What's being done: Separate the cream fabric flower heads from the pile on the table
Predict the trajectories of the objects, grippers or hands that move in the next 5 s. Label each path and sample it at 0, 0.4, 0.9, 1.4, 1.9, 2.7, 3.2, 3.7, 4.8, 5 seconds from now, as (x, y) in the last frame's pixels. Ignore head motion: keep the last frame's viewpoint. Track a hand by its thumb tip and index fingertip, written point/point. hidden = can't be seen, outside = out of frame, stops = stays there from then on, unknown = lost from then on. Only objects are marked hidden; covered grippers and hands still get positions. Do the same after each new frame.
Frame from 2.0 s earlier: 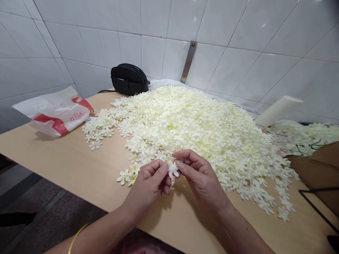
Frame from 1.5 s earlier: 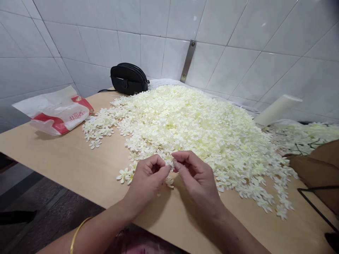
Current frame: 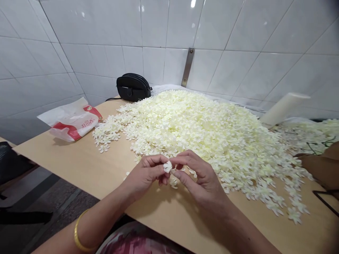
cream fabric flower head: (167, 167) (154, 146) (181, 186) hidden hidden hidden hidden hidden hidden hidden
cream fabric flower head: (174, 181) (174, 184) (175, 172) (204, 197) (204, 197) (204, 197) (204, 197) (204, 197) (204, 197) hidden
left hand: (172, 166)/(172, 168) (155, 147)/(154, 149) (175, 181)/(177, 177) (142, 152)/(147, 151) (140, 178)/(148, 163) (179, 168)/(186, 159) (178, 158)/(176, 154) (180, 167)/(175, 165) (173, 159)/(171, 169) (175, 161)/(171, 175)
right hand: (178, 169)/(168, 162) (178, 176)/(178, 181) (177, 172)/(173, 175) (184, 158)/(181, 162) (185, 154)/(188, 157) (177, 160)/(176, 164) (180, 160)/(179, 163) (180, 161)/(179, 158) (185, 158)/(179, 150) (180, 161)/(178, 167)

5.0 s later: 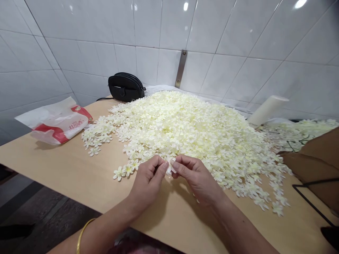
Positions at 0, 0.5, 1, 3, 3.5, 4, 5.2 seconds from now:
left hand: (169, 163)/(165, 177) (172, 160)/(176, 171) (174, 163)/(172, 162) (170, 167)/(172, 166) (178, 166)/(172, 169) (168, 164)/(165, 173) (170, 172)/(171, 177)
right hand: (173, 163)/(172, 169) (178, 157)/(184, 173) (175, 162)/(176, 164) (180, 158)/(181, 158) (179, 160)/(179, 162) (176, 168)/(166, 168) (173, 170)/(168, 179)

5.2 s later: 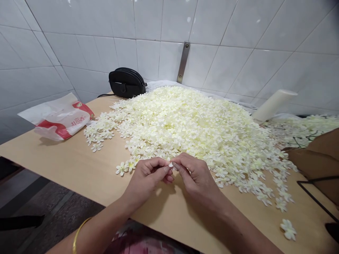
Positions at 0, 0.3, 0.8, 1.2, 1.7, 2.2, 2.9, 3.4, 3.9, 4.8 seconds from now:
cream fabric flower head: (171, 166) (170, 167) (171, 168) (171, 167) (171, 166) (171, 166) (173, 159) hidden hidden hidden
left hand: (173, 168)/(174, 172) (170, 166)/(172, 172) (173, 168)/(174, 172) (172, 168)/(174, 173) (174, 167)/(173, 171) (173, 167)/(172, 173) (163, 162)/(163, 169) (167, 159)/(166, 167) (166, 154)/(162, 158) unknown
right hand: (176, 165)/(170, 174) (175, 167)/(169, 176) (176, 168)/(170, 177) (177, 168)/(171, 179) (175, 165)/(169, 176) (175, 166)/(170, 177) (185, 155)/(179, 162) (184, 161)/(175, 150) (176, 168)/(165, 159) outside/(331, 231)

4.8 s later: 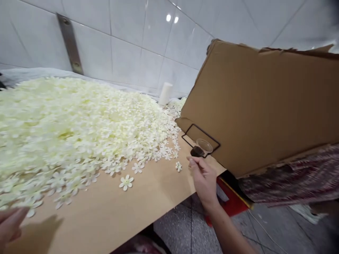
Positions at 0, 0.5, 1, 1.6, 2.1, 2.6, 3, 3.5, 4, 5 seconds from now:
cream fabric flower head: (179, 167) (179, 165) (141, 193) (52, 244) (34, 243) (34, 243) (34, 243) (38, 237) (42, 230) (52, 191)
right hand: (191, 159)/(186, 159) (179, 165)/(175, 165) (140, 192)/(137, 199) (40, 240)/outside (20, 218)/(13, 228) (34, 181)/(33, 191) (43, 168)/(43, 175) (57, 168)/(73, 176) (65, 156)/(82, 169) (51, 173)/(46, 176)

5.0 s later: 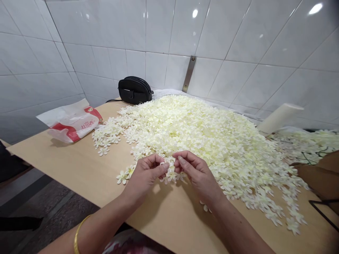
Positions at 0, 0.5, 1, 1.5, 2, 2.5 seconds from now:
left hand: (172, 164)/(166, 168) (174, 161)/(170, 174) (174, 148)/(161, 159) (184, 127)/(180, 128) (137, 156)/(140, 152) (141, 142)/(142, 146)
right hand: (179, 158)/(172, 157) (176, 159)/(170, 168) (193, 141)/(195, 150) (216, 153)/(214, 150) (180, 180)/(175, 180) (159, 169)/(154, 171)

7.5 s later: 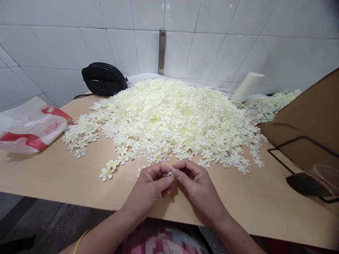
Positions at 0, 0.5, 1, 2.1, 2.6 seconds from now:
cream fabric flower head: (171, 174) (174, 171) (143, 173) hidden hidden
left hand: (177, 176)/(174, 180) (175, 172)/(170, 179) (137, 156)/(137, 155) unknown
right hand: (173, 168)/(170, 174) (180, 162)/(178, 174) (220, 162)/(218, 166) (257, 144)/(253, 138) (247, 141)/(240, 138)

